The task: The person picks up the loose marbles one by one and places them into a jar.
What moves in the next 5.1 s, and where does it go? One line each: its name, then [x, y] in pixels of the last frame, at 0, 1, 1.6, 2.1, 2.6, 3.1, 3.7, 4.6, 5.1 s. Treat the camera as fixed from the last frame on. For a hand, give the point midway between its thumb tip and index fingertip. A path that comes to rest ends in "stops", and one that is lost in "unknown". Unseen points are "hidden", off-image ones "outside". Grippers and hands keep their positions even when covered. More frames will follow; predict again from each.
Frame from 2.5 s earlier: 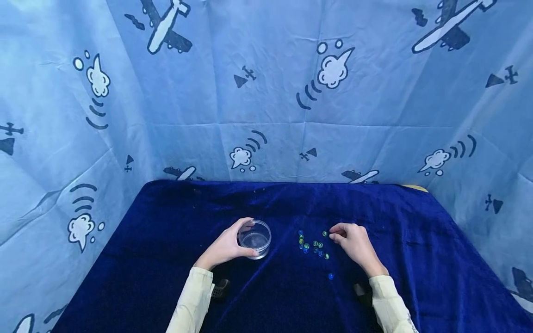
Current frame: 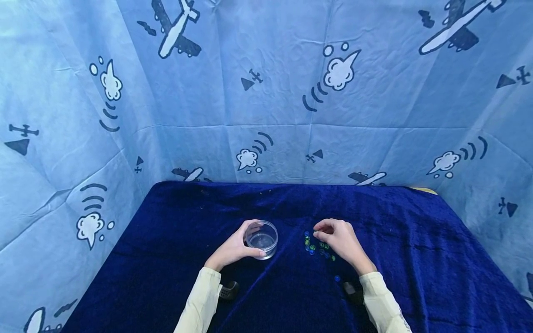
green glass marble: [315, 231] [297, 230] [287, 233] [281, 233] [278, 234] [276, 231] [275, 232] [273, 236] [258, 244]
right hand: [325, 231] [307, 228] [296, 232] [290, 233] [288, 233] [285, 231] [284, 233] stops

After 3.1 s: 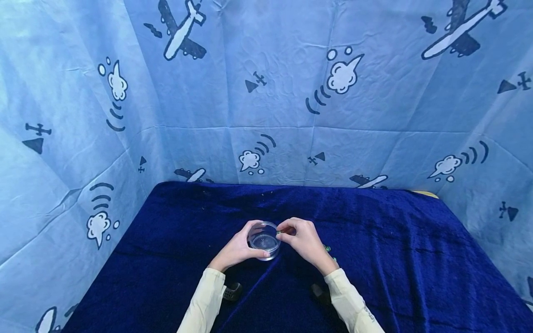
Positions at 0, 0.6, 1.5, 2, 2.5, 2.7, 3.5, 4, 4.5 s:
green glass marble: [278, 232] [277, 233] [275, 237] [260, 244] [255, 243] stops
right hand: [288, 232] [286, 233] [284, 237] [285, 236] [290, 236] [292, 235] [313, 230] [325, 232] [331, 236]

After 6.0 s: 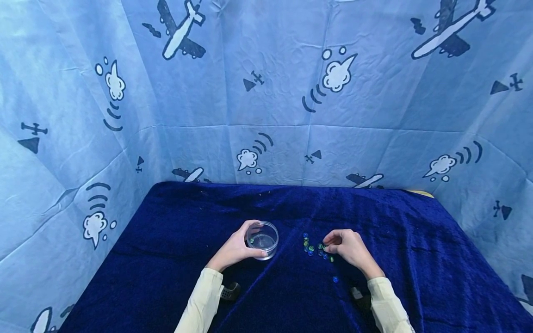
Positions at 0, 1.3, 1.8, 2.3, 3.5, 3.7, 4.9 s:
green glass marble: [325, 246] [325, 239] [319, 232] [308, 226] [277, 228] [273, 229] [266, 233]
right hand: [334, 246] [335, 238] [329, 231] [319, 225] [287, 228] [283, 229] [276, 231]

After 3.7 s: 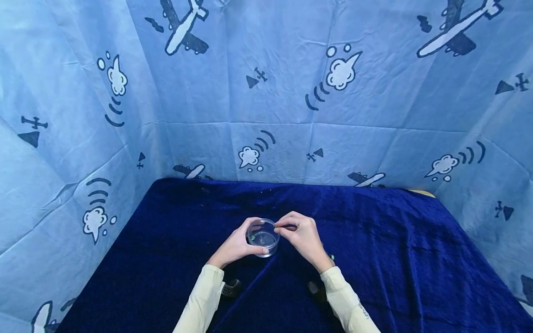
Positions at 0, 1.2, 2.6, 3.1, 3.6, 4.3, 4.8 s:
green glass marble: [275, 228] [268, 231] [254, 241] [254, 241] hidden hidden hidden
right hand: [285, 227] [278, 229] [281, 229] [289, 228] [301, 230] [321, 234] [333, 240]

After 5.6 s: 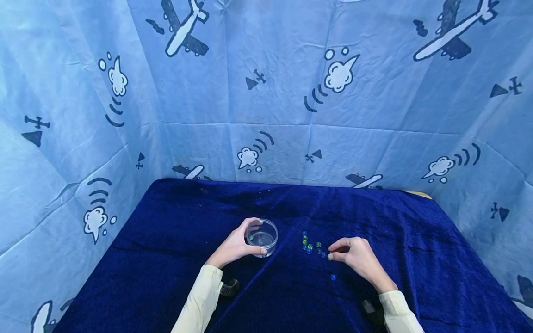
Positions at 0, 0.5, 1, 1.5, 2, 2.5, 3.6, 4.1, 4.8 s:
green glass marble: [330, 258] [330, 257] [330, 257] [330, 251] [329, 247] [327, 242] [296, 233] [280, 228] [267, 232]
right hand: [338, 252] [338, 257] [338, 258] [339, 250] [340, 247] [336, 241] [306, 233] [290, 228] [278, 231]

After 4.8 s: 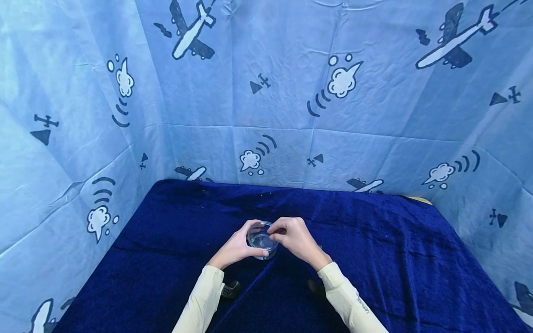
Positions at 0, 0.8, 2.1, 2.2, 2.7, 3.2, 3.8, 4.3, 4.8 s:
right hand: [280, 234] [275, 236] [279, 234] [279, 234] [281, 233] [284, 233] [296, 234] [310, 236] [326, 239]

